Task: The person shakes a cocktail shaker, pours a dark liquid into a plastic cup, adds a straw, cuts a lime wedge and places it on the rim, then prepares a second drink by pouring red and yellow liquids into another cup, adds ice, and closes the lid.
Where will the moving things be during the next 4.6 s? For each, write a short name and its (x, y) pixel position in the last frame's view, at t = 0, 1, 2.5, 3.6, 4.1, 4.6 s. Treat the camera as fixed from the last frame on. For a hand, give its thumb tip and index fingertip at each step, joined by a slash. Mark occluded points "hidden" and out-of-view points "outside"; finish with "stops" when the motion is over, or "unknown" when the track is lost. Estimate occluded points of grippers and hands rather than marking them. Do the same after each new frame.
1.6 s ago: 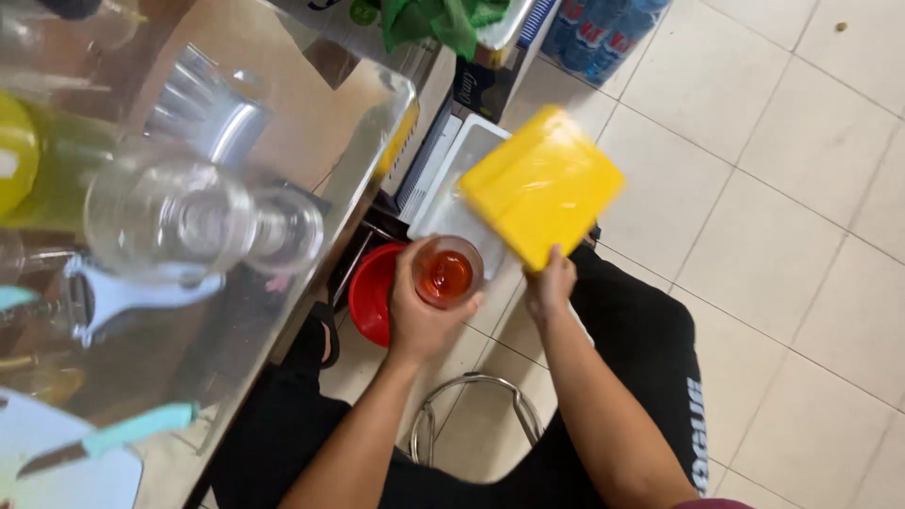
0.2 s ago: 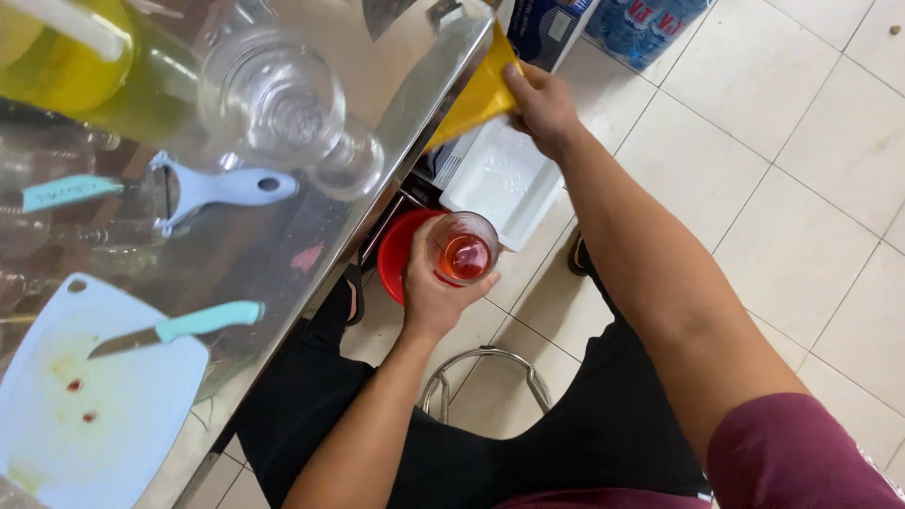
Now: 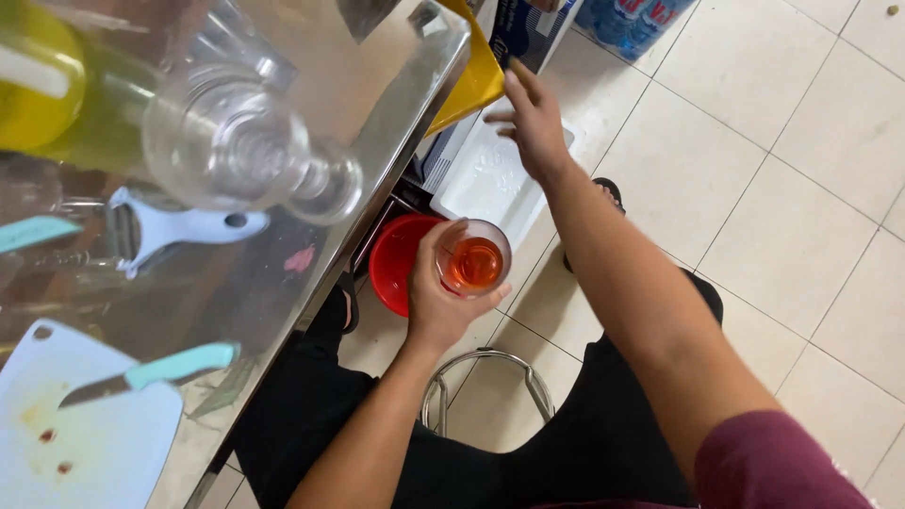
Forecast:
clear cocktail shaker cup: (472, 259) (492, 248) (507, 254) (501, 252) (499, 250) (499, 268)
clear plastic ice scoop: (493, 177) hidden hidden (490, 178) (558, 206) (547, 266)
left hand: (507, 292)/(454, 223) (526, 277)/(475, 216) (536, 277)/(487, 223) (528, 283)/(483, 224) (529, 282)/(484, 224) (530, 300)/(487, 233)
right hand: (512, 80)/(512, 66) (506, 183)/(496, 188) (481, 187)/(480, 188) (496, 187)/(488, 176) (564, 206)/(564, 162) (537, 284)/(521, 269)

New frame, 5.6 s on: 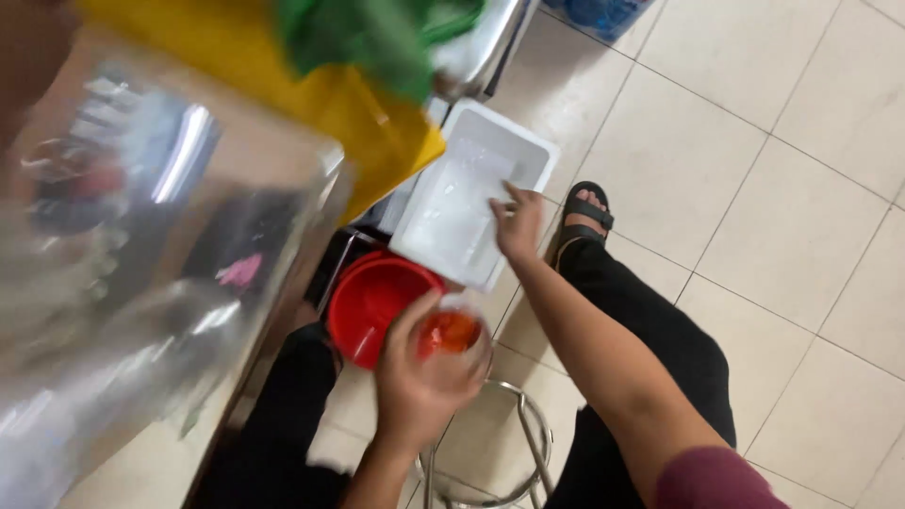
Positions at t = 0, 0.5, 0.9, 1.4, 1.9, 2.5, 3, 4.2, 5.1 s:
yellow cooler lid: (332, 120) (332, 120) (332, 120) (332, 120) (332, 120) (332, 120) (332, 120) (379, 98) (488, 191)
clear cocktail shaker cup: (451, 344) (448, 339) (446, 336) (444, 331) (443, 342) (439, 355) (430, 327) (444, 345) (452, 358)
clear plastic ice scoop: (474, 212) (459, 219) (448, 224) (434, 231) (483, 275) (466, 339) (506, 240) hidden hidden
right hand: (490, 200)/(503, 182) (465, 184)/(461, 183) (443, 206)/(437, 200) (443, 229)/(441, 218) (504, 296)/(503, 258) (500, 385)/(475, 403) (537, 309)/(548, 283) (469, 148)/(477, 130) (515, 283)/(520, 282)

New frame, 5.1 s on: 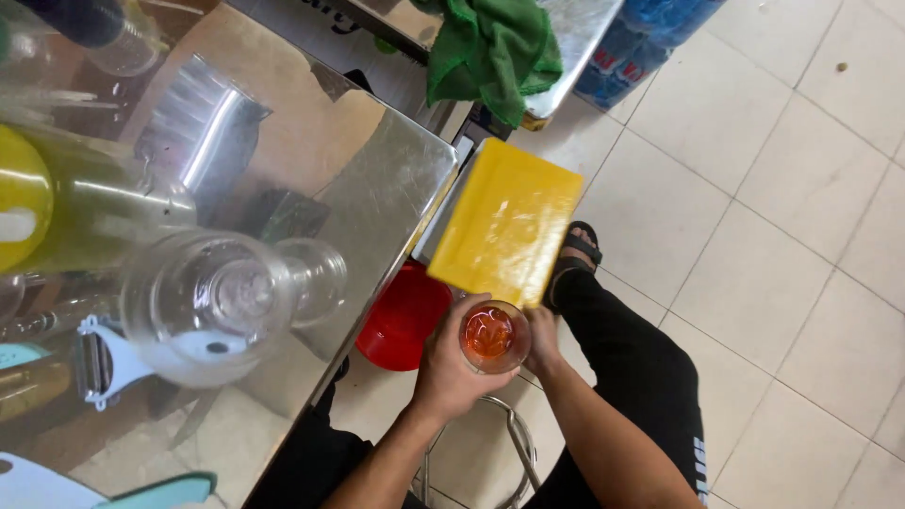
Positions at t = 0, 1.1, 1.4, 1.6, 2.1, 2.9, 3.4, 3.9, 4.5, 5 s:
yellow cooler lid: (506, 223) (493, 225) (495, 218) (484, 245) stops
clear cocktail shaker cup: (493, 336) (480, 325) (482, 325) (482, 330) outside outside outside outside outside hidden
clear domed shaker top: (209, 307) (209, 307) (209, 307) (209, 307) (209, 307) outside outside outside outside hidden
left hand: (517, 375)/(488, 294) (505, 360)/(470, 284) (508, 362)/(472, 284) (506, 370)/(472, 287) outside outside outside outside outside unknown
right hand: (522, 304)/(525, 304) (490, 285)/(519, 263) (477, 278)/(485, 251) (500, 249)/(511, 222) (256, 424)/(227, 264) unknown

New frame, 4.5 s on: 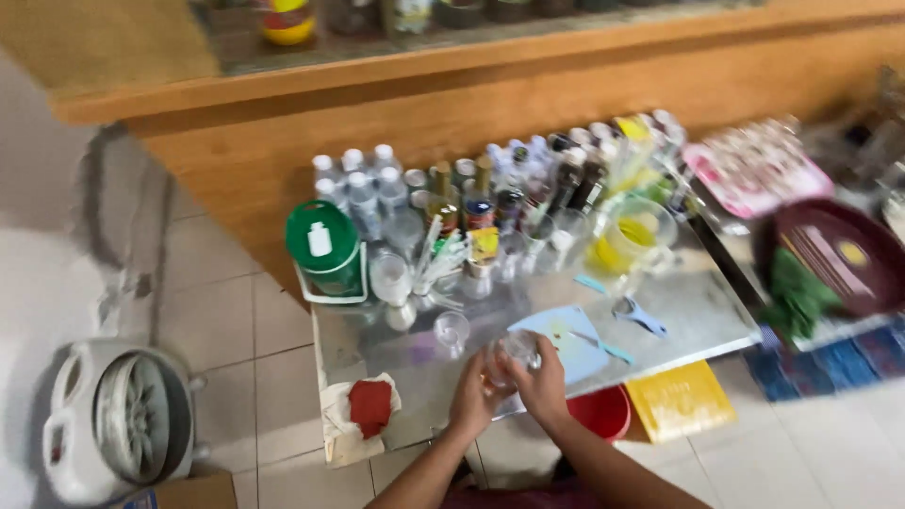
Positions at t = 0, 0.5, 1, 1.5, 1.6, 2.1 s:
clear cocktail shaker cup: (502, 372) (506, 351) (523, 329) (575, 291) (581, 284) (611, 253)
clear domed shaker top: (516, 352) (520, 342) (526, 316) (585, 293) (591, 287) (615, 254)
left hand: (519, 386)/(499, 349) (540, 375)/(507, 331) (567, 372)/(521, 301) (587, 339)/(542, 284) (595, 329)/(548, 278) (626, 290)/(576, 248)
right hand: (504, 358)/(519, 338) (498, 355)/(528, 313) (514, 319)/(515, 291) (587, 278)/(589, 248) (595, 269)/(596, 240) (622, 246)/(619, 209)

